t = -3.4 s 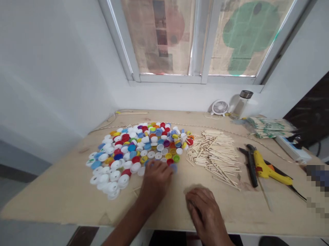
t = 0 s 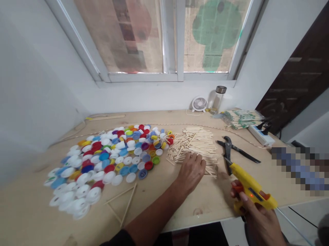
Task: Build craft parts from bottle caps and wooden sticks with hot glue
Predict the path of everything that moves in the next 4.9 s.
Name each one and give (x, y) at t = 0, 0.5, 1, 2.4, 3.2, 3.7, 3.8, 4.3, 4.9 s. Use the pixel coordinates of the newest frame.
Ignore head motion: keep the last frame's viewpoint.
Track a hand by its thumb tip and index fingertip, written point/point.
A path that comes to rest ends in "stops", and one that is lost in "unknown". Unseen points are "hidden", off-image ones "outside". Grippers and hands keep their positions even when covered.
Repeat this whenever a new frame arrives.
yellow hot glue gun: (251, 187) (247, 183) (243, 179) (202, 196) (196, 196) stops
thin wooden stick: hidden hidden (175, 180) (171, 187) stops
thin wooden stick: hidden hidden (180, 180) (176, 191) stops
left hand: (200, 165)/(201, 166) (190, 166)/(191, 168) (170, 177)/(172, 179) (170, 200)/(172, 207) stops

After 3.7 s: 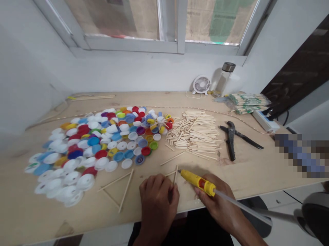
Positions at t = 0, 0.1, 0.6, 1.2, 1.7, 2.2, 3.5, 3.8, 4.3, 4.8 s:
yellow hot glue gun: (198, 182) (198, 182) (198, 182) (198, 182) (199, 180) (198, 182) (241, 144) (241, 144) (241, 148) (241, 148)
thin wooden stick: (175, 177) (175, 177) (176, 177) (175, 177) (175, 177) (175, 177) (175, 184) (175, 184) (175, 184) (175, 180)
left hand: (171, 185)/(173, 193) (171, 185)/(173, 193) (172, 185)/(173, 193) (171, 185)/(173, 193) (171, 186)/(173, 193) (172, 186)/(173, 193) (165, 179)/(168, 177) (164, 178)/(167, 181) (163, 179)/(166, 182) (163, 181)/(166, 184)
right hand: (197, 189)/(200, 192) (197, 188)/(200, 190) (197, 189)/(198, 188) (197, 188)/(199, 189) (197, 187)/(199, 186) (197, 190)/(199, 192) (247, 148)/(242, 143) (247, 151)/(242, 142) (211, 182)/(207, 178) (175, 183)/(179, 190)

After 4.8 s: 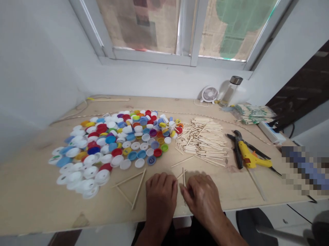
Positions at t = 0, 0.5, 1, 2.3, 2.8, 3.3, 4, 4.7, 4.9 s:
thin wooden stick: (179, 176) (179, 176) (180, 176) (180, 176) (175, 181) stops
thin wooden stick: (184, 182) (185, 181) (185, 182) (185, 182) (185, 186) (187, 183) (191, 181) stops
left hand: (173, 182)/(176, 185) (174, 181)/(177, 185) (173, 181)/(176, 186) (173, 181)/(177, 185) (166, 191)/(171, 190) (165, 193)/(168, 197) (165, 200)/(168, 196) (162, 202)/(166, 198) (160, 203)/(165, 198)
right hand: (185, 185)/(189, 192) (186, 184)/(189, 194) (187, 184)/(188, 193) (186, 184)/(189, 193) (192, 202)/(191, 193) (196, 197)/(196, 193) (209, 190)/(209, 185) (216, 164)/(215, 168) (219, 170)/(218, 175)

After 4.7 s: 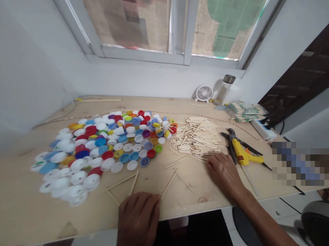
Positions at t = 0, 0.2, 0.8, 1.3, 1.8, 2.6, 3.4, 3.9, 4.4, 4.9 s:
thin wooden stick: (199, 159) (199, 163) (187, 220) (196, 186) (202, 182) (205, 183) (206, 218) (184, 215) (183, 195) (181, 204)
left hand: (156, 205)/(160, 200) (154, 206)/(159, 201) (170, 221)/(181, 221) (155, 205)/(160, 201) (158, 202)/(162, 202) (157, 207)/(162, 201) (146, 202)/(147, 201) (162, 220)/(173, 212) (167, 202)/(172, 203) (166, 209)/(171, 210)
right hand: (210, 162)/(210, 167) (213, 169)/(213, 174) (198, 218)/(198, 227) (211, 191)/(210, 196) (215, 193)/(214, 195) (220, 198)/(218, 200) (217, 221)/(219, 230) (198, 214)/(199, 222) (199, 194)/(195, 189) (195, 202)/(192, 207)

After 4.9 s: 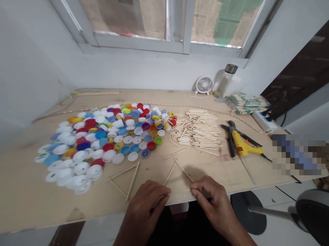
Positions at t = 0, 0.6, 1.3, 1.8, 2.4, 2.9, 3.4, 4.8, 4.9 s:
yellow hot glue gun: (242, 146) (242, 146) (242, 144) (241, 144) (222, 190) (188, 203) (184, 202) stops
thin wooden stick: (180, 191) (178, 183) (172, 176) (171, 175) (169, 171) (166, 175) stops
left hand: (166, 196)/(171, 196) (163, 188)/(166, 189) (161, 183)/(161, 181) (158, 183)/(160, 180) (156, 179)/(160, 179) (161, 179)/(164, 177) stops
right hand: (193, 190)/(191, 194) (193, 184)/(189, 186) (251, 153)/(248, 144) (249, 152)/(244, 144) (217, 204)/(214, 185) (189, 214)/(189, 208) (185, 212)/(189, 209) stops

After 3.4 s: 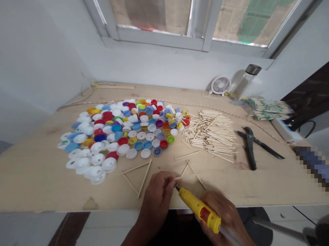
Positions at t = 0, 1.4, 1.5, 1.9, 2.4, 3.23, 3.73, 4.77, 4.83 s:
yellow hot glue gun: (199, 210) (199, 208) (200, 208) (199, 207) (229, 206) (236, 204) (237, 204) (239, 206) (240, 206)
thin wooden stick: (178, 178) (179, 178) (179, 178) (179, 176) (189, 174) (181, 176) (181, 176) (207, 181) (207, 181)
left hand: (173, 182)/(178, 180) (174, 182)/(178, 180) (174, 182)/(178, 180) (174, 182)/(178, 179) (173, 182)/(177, 180) (173, 181)/(174, 181) (173, 181)/(176, 181) (187, 180)/(197, 174) (187, 181)/(197, 175)
right hand: (199, 220)/(202, 216) (197, 217)/(204, 218) (198, 218)/(204, 217) (198, 217)/(203, 217) (221, 215)/(224, 214) (233, 210)/(234, 209) (234, 210)/(237, 211) unknown

